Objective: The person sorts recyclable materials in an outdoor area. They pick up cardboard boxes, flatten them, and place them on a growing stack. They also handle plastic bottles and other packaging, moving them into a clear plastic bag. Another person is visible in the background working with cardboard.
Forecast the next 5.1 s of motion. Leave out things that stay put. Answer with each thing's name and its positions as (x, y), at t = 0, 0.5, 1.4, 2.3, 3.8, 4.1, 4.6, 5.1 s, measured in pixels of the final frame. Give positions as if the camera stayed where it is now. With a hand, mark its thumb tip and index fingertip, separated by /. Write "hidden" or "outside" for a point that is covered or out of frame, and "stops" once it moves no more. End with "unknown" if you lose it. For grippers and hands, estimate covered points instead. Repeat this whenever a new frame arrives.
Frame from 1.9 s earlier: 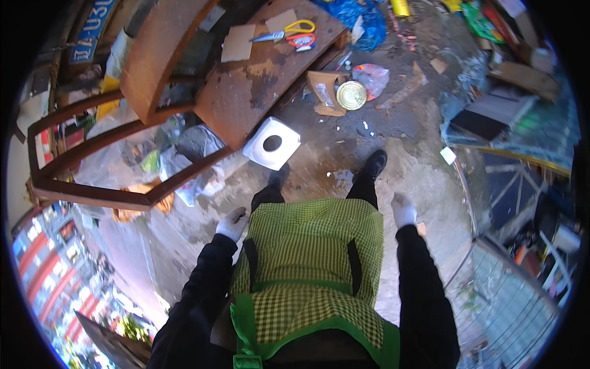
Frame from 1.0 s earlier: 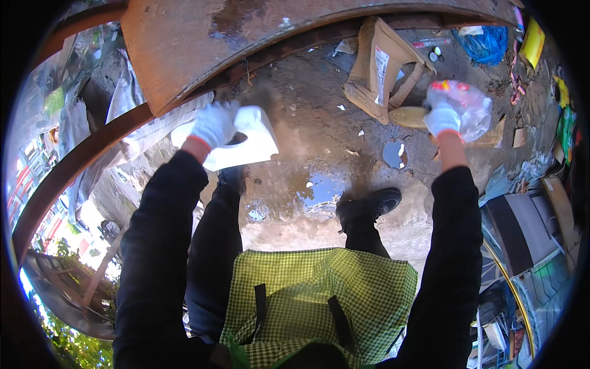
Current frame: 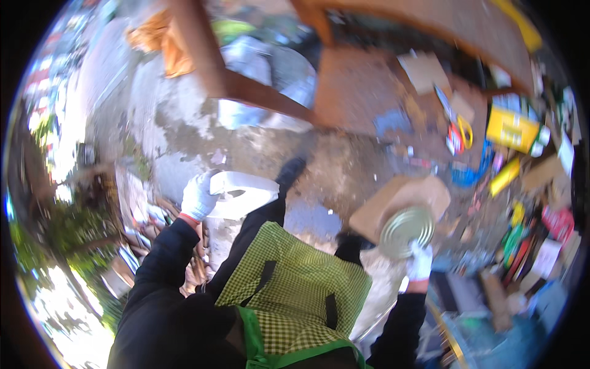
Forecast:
white square insert with round hole: (240, 195) (126, 196) (111, 121) hidden hidden hidden hidden hidden
round gold metal lid: (407, 232) (99, 178) (90, 7) hidden hidden hidden hidden hidden
crushed brown cardboard box: (398, 205) (157, 123) outside hidden outside hidden hidden hidden
large clear plastic bag: (242, 20) (242, 20) (242, 20) (253, 3) outside outside outside outside
left hand: (217, 188)/(216, 172) (147, 194)/(144, 186) (131, 138)/(133, 140) outside outside outside (202, 13)/(206, 16) (253, 110)/(256, 108)
right hand: (412, 242)/(415, 233) (176, 181)/(186, 152) outside unknown

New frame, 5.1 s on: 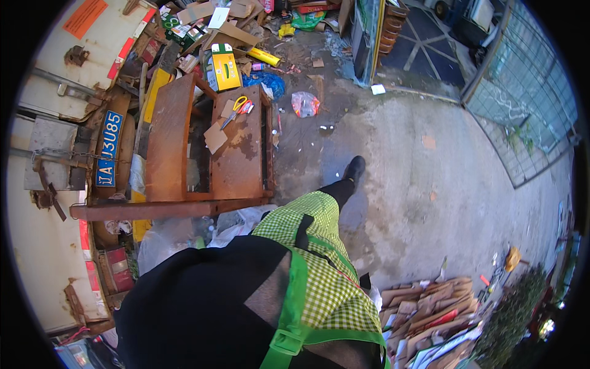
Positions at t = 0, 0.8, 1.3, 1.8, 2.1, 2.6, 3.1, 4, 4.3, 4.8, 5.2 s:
short brown cardboard tube: hidden hidden hidden (319, 24) (319, 24) (321, 26) (289, 25) (296, 35) (293, 34) (285, 28) hidden
torn yellow cardboard wrap packaging: (287, 30) (287, 30) (287, 30) (287, 30) (287, 30) (287, 30) (287, 30) (276, 28) (281, 24) (286, 28) (290, 46)
left hand: (253, 238)/(254, 237) (306, 142)/(305, 146) (337, 138)/(340, 141) (278, 40)/(280, 44) (297, 39)/(298, 43) (306, 32)/(307, 37) (302, 27)/(298, 30) (308, 35)/(309, 38) (305, 37)/(301, 45) (291, 28)/(300, 33) (295, 47)/(297, 50)
right hand: (361, 290)/(366, 282) (430, 94)/(428, 92) (349, 25)/(346, 28) (329, 32)/(330, 35) (327, 39)/(327, 40) (324, 28)/(327, 32) (303, 26)/(302, 31) (278, 25)/(278, 31) (287, 20)/(289, 26) (298, 15)/(298, 24) (278, 52)/(279, 50)

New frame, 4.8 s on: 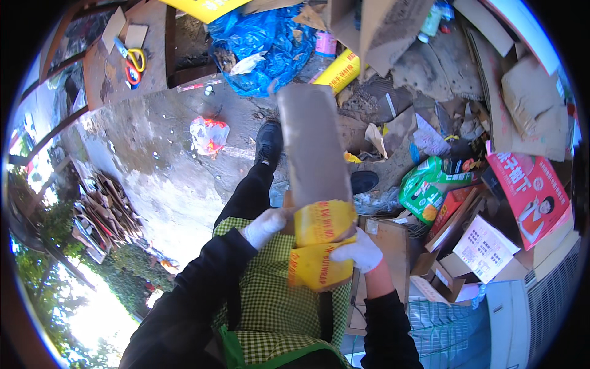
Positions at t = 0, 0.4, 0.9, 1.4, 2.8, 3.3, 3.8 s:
short brown cardboard tube: (289, 210) hidden hidden hidden (382, 162) (394, 151) (356, 176)
torn yellow cardboard wrap packaging: (318, 198) (250, 179) (228, 164) (184, 159) hidden hidden hidden
plastic bottle with pink label: (324, 44) (324, 44) (310, 50) (341, 139) (346, 177) (365, 172) (329, 192)
plastic bottle with pale green label: (430, 23) (430, 23) (430, 23) (430, 23) (430, 23) (421, 13) (453, 130)
clear bottle with red cap and blue label: (444, 11) (444, 11) (444, 11) (444, 11) (444, 11) (444, 11) (439, 77)
left hand: (294, 217)/(305, 211) (253, 186)/(262, 179) (240, 180)/(246, 176) (166, 156)/(173, 150) (353, 187)/(344, 180) (370, 179)/(360, 176) (336, 202)/(338, 191)
right hand: (333, 257)/(322, 228) (341, 108)/(353, 111) (302, 60)/(315, 59) (339, 158)/(347, 143) (421, 23)/(449, 17) (410, 13)/outside (448, 115)/(442, 96)

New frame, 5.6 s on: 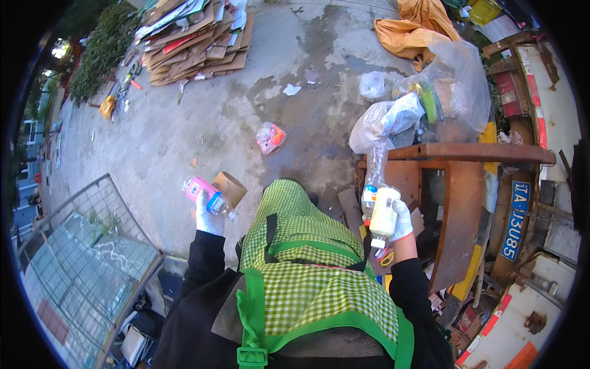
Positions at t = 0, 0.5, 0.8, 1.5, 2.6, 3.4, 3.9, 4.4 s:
large clear plastic bag: (447, 90) (447, 90) (447, 90) (447, 90) (447, 90) (456, 89) (460, 96) (475, 82)
short brown cardboard tube: (230, 189) (273, 57) (318, 7) (488, 42) (482, 43) (468, 85) hidden hidden
plastic bottle with pink label: (204, 195) (248, 62) (289, 6) (455, 26) (465, 28) (451, 102) (448, 94) hidden
plastic bottle with pale green label: (384, 214) (415, 63) (432, 17) (491, 97) (454, 89) (473, 84) (487, 80) hidden
clear bottle with red cap and blue label: (373, 181) (411, 34) (438, 1) (489, 103) (474, 97) (473, 110) (473, 110) hidden
left hand: (201, 195)/(212, 190) (255, 45)/(260, 51) outside/(308, 3) (477, 17)/(481, 37) (484, 22)/(480, 38) (460, 87)/(464, 95) (454, 69)/(456, 71) (487, 68)/(488, 73)
right hand: (395, 204)/(376, 194) (432, 50)/(416, 47) (450, 15)/(442, 10) (501, 114)/(489, 109) (463, 83)/(468, 102) (470, 103)/(469, 106) (506, 111)/(502, 113) (518, 102)/(518, 107)

